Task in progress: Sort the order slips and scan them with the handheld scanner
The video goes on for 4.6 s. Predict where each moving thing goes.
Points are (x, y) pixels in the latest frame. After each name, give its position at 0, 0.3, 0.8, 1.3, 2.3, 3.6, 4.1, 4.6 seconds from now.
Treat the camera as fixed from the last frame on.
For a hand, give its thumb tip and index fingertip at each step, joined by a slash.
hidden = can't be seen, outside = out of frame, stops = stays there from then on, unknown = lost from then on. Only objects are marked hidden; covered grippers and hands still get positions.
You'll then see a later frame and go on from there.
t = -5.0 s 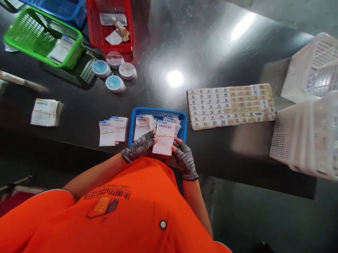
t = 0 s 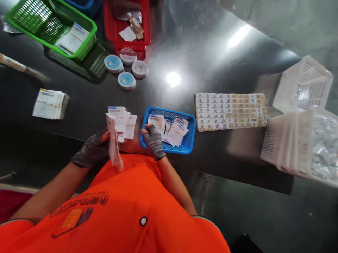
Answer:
stack of order slips: hidden (133, 146) (141, 145) (145, 144) (167, 141) (152, 146) (154, 146) (153, 155)
banded bundle of order slips: (176, 132) (177, 132) (181, 132) (180, 141) hidden hidden hidden hidden
right hand: (145, 130)/(145, 128) (180, 137)/(181, 137) (183, 134)/(182, 136) (186, 141)/(180, 136) (176, 141)/(173, 138) (191, 144)/(176, 136) (185, 139)/(170, 136) (167, 136)/(166, 135)

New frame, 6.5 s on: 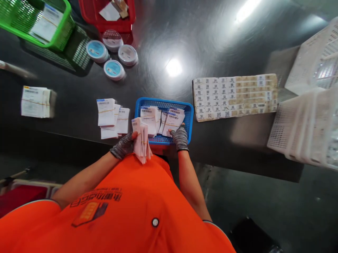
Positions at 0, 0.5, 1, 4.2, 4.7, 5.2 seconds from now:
left hand: (138, 133)/(142, 132) (139, 134)/(148, 135) (140, 134)/(149, 135) (138, 137)/(144, 134) (140, 134)/(148, 136) (140, 137)/(147, 130)

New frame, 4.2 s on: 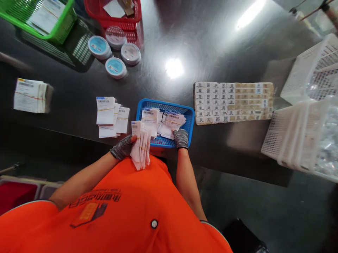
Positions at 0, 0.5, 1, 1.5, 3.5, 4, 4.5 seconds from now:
banded bundle of order slips: hidden (172, 126) (172, 126) (162, 138) hidden hidden hidden
left hand: (138, 137)/(143, 134) (140, 135)/(148, 138) (140, 138)/(147, 131) (137, 138)/(142, 140) (141, 136)/(149, 139) (140, 136)/(150, 138) (140, 136)/(146, 139)
right hand: (174, 130)/(175, 133) (154, 149)/(153, 155) (175, 133)/(180, 128) (168, 146)/(167, 141) (173, 132)/(175, 136) unknown

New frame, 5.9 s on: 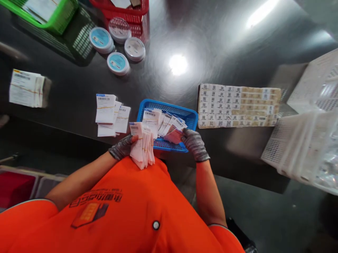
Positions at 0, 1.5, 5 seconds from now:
stack of order slips: (142, 145) (136, 150) hidden
banded bundle of order slips: (175, 131) (169, 159) hidden
left hand: (138, 137)/(148, 135) (135, 141)/(139, 144) unknown
right hand: (179, 136)/(178, 130) (176, 139)/(179, 145) (137, 117)/(139, 111)

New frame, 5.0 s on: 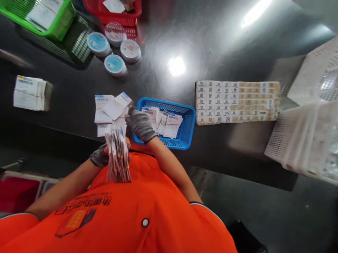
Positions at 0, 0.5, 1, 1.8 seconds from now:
stack of order slips: hidden (135, 153) (147, 152) (150, 149)
banded bundle of order slips: hidden (172, 125) (171, 137) hidden
right hand: (135, 116)/(137, 109) (179, 117)/(177, 117) (177, 139)/(175, 138) (169, 137)/(162, 137)

